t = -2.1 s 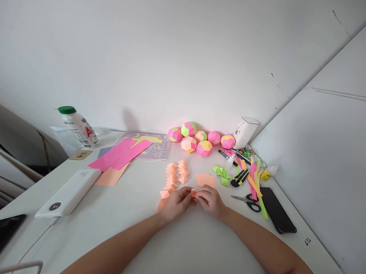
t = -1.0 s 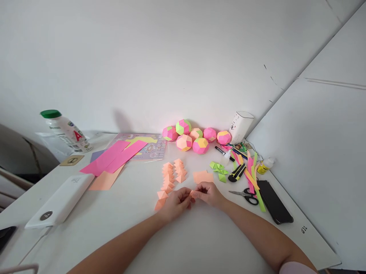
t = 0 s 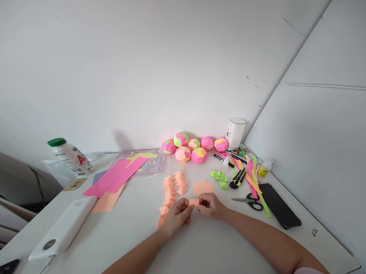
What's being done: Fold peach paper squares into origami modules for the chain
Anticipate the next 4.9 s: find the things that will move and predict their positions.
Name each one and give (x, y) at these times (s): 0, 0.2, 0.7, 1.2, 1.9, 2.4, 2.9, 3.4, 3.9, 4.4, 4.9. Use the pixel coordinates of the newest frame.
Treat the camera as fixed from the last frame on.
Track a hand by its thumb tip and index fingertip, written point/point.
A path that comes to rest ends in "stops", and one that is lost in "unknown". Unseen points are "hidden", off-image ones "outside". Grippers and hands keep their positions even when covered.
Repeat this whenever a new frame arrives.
left hand: (195, 205)/(187, 211) (195, 203)/(186, 211) (192, 200)/(192, 208) (191, 201)/(194, 201) (192, 206)/(194, 200) (193, 206)/(194, 198) (193, 212)/(197, 199) (194, 211)/(197, 203) (193, 212)/(188, 216) (193, 211)/(184, 214) (193, 202)/(191, 209)
right hand: (200, 208)/(204, 209) (199, 206)/(201, 206) (196, 204)/(199, 204) (195, 208)/(196, 210) (196, 205)/(195, 206) (195, 207)/(196, 196) (200, 212)/(196, 209) (200, 211)/(198, 210) (201, 210)/(198, 205) (196, 208)/(199, 211) (196, 212)/(196, 209)

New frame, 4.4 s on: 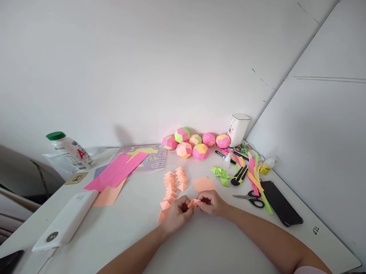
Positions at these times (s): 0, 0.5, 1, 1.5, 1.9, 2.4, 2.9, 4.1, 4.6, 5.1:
folded peach origami module: (194, 203) (194, 203) (194, 200) (195, 199) (195, 200) (197, 203) (195, 200) (191, 194) (184, 188) (183, 188)
left hand: (194, 208)/(185, 210) (194, 199)/(192, 206) (194, 203)/(196, 197) (195, 206)/(200, 196) (194, 206)/(195, 192) (194, 208)/(198, 195) (192, 204)/(197, 195) (209, 237)/(213, 225) (214, 269)/(217, 220) (213, 272)/(217, 219)
right hand: (197, 205)/(200, 208) (197, 209)/(197, 205) (197, 204)/(195, 207) (197, 204)/(198, 206) (197, 203)/(198, 196) (200, 208)/(196, 205) (201, 204)/(198, 200) (194, 192)/(196, 194) (188, 187)/(188, 188) (202, 194)/(198, 185)

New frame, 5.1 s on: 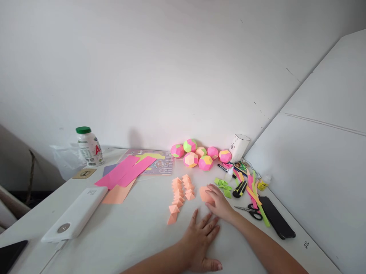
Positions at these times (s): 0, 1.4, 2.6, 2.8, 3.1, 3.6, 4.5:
peach paper square: (206, 195) (208, 201) (201, 214) stops
left hand: (223, 271)/(223, 225) (216, 238)/(221, 236) (200, 207)/(205, 210) (201, 208)/(205, 209) (203, 209)/(200, 221) (206, 216)/(206, 220) (205, 213)/(204, 219)
right hand: (207, 202)/(203, 194) (219, 206)/(210, 202) (208, 214)/(203, 204) (208, 220)/(201, 210) (206, 219)/(203, 220) (205, 214)/(206, 219) (204, 212)/(204, 211)

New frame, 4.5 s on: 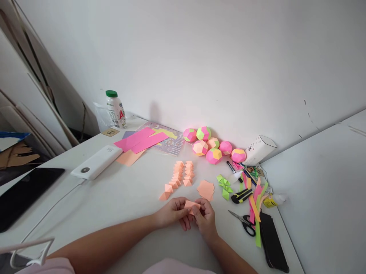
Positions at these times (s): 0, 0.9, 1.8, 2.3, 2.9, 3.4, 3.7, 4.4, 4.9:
left hand: (194, 208)/(192, 212) (194, 207)/(189, 210) (194, 206)/(192, 212) (194, 203)/(190, 212) (193, 206)/(189, 212) (193, 206)/(190, 212) (194, 211)/(189, 218) (192, 218)/(188, 221) (192, 214)/(189, 220)
right hand: (195, 205)/(195, 204) (195, 205)/(195, 205) (195, 206)/(195, 199) (194, 203)/(194, 212) (195, 205)/(196, 217) (194, 206)/(195, 217) (195, 207)/(197, 218) (190, 216)/(190, 219) (195, 210)/(193, 212)

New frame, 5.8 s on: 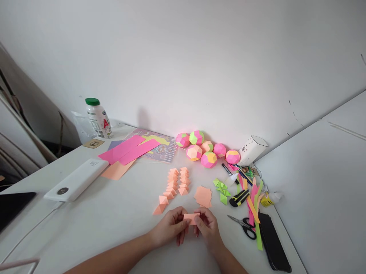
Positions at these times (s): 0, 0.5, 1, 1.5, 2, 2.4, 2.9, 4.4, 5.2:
left hand: (192, 217)/(184, 221) (192, 216)/(188, 218) (192, 219)/(191, 216) (193, 222)/(193, 217) (192, 223)/(194, 215) (193, 224)/(194, 216) (193, 224)/(195, 216) (189, 209)/(188, 218) (190, 210)/(187, 221)
right hand: (196, 216)/(194, 216) (192, 222)/(190, 220) (192, 224)/(191, 219) (193, 225)/(191, 218) (193, 225)/(191, 217) (194, 223)/(191, 217) (195, 221)/(191, 216) (196, 221)/(198, 208) (190, 228)/(189, 222)

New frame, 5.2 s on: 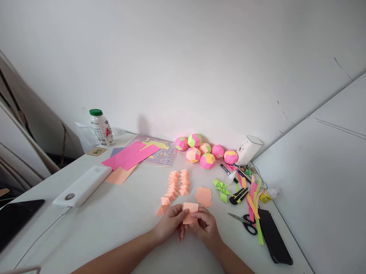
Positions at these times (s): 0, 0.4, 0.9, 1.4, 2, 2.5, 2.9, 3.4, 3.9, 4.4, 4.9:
left hand: (191, 208)/(188, 219) (193, 214)/(189, 222) (193, 216)/(190, 220) (194, 217)/(192, 220) (193, 215)/(190, 223) (193, 215)/(192, 223) (193, 215)/(192, 221) (193, 214)/(193, 219) (193, 216)/(192, 223) (194, 221)/(190, 227) (196, 222)/(191, 232)
right hand: (192, 225)/(190, 219) (195, 217)/(194, 221) (194, 218)/(194, 218) (194, 217)/(195, 220) (193, 218)/(195, 222) (193, 218)/(195, 220) (194, 216)/(196, 207) (194, 214)/(195, 224) (194, 214)/(197, 225) (193, 223)/(194, 226) (195, 227)/(194, 226)

